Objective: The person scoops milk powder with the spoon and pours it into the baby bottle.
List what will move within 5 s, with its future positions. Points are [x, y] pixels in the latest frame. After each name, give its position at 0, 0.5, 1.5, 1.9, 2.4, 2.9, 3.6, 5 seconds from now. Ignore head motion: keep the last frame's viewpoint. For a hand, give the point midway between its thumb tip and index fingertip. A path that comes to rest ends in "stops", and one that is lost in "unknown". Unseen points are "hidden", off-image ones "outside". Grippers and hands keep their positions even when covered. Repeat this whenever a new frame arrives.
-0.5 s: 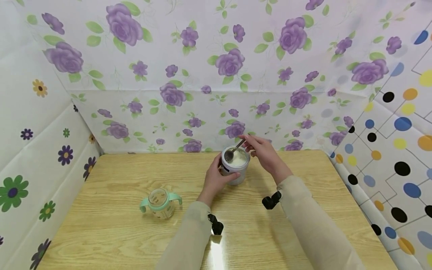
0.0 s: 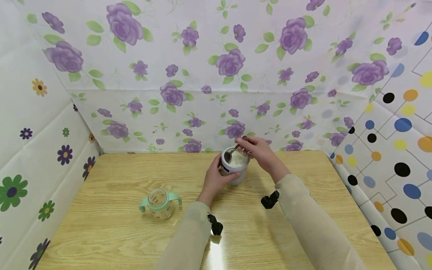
dark metal spoon with ring handle: [237, 147] [240, 150] [245, 145] [246, 149] [245, 158] [245, 158] [246, 155] [247, 155]
right hand: [235, 141] [240, 144] [246, 141] [245, 144] [245, 153] [246, 152] [251, 149] [253, 151]

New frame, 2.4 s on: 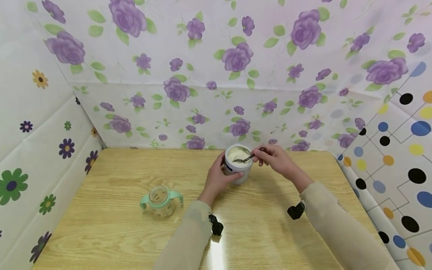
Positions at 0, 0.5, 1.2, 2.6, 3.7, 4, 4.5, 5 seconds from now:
left hand: [233, 161] [233, 160] [234, 160] [233, 161] [227, 158] [217, 161] [177, 178] [164, 187]
right hand: [250, 153] [250, 152] [256, 148] [258, 151] [259, 149] [259, 147] stops

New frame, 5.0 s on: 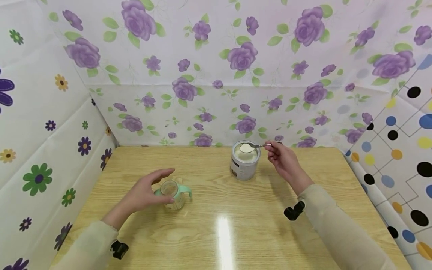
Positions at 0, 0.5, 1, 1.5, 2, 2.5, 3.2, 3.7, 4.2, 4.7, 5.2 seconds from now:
dark metal spoon with ring handle: [259, 146] [259, 147] [259, 147] [250, 143] [212, 150] [187, 164] [179, 174] [175, 177] [176, 184] stops
right hand: [265, 142] [266, 142] [265, 143] [258, 138] [221, 143] [194, 155] [183, 163] [175, 171] [174, 179] stops

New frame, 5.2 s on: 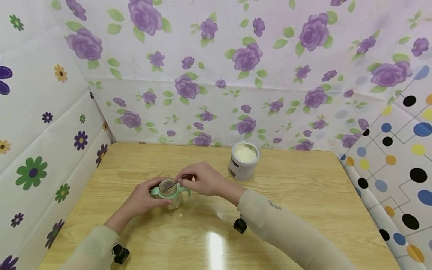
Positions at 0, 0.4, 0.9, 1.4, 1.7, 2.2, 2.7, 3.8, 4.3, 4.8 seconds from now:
dark metal spoon with ring handle: [176, 184] [179, 174] [206, 157] [251, 141] [259, 147] [255, 152] stops
left hand: [171, 189] [170, 189] [171, 188] [171, 188] [171, 188] [171, 189] [176, 173] [235, 155] [237, 156] [242, 155]
right hand: [176, 180] [181, 167] [214, 151] [256, 136] [263, 142] [257, 146] stops

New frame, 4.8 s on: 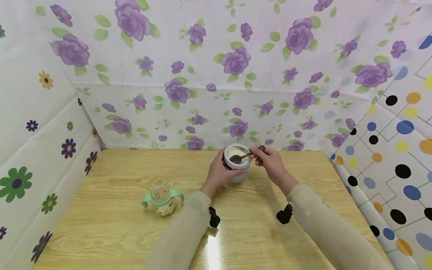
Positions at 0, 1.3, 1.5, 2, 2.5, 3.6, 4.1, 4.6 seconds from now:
right hand: [248, 149] [243, 148] [239, 149] [238, 151] [252, 151] [256, 151] stops

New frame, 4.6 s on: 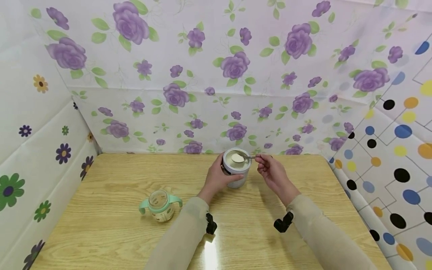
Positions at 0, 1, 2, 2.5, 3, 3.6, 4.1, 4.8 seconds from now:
left hand: [233, 162] [233, 162] [232, 161] [228, 156] [218, 162] [181, 177] [162, 189] [161, 198]

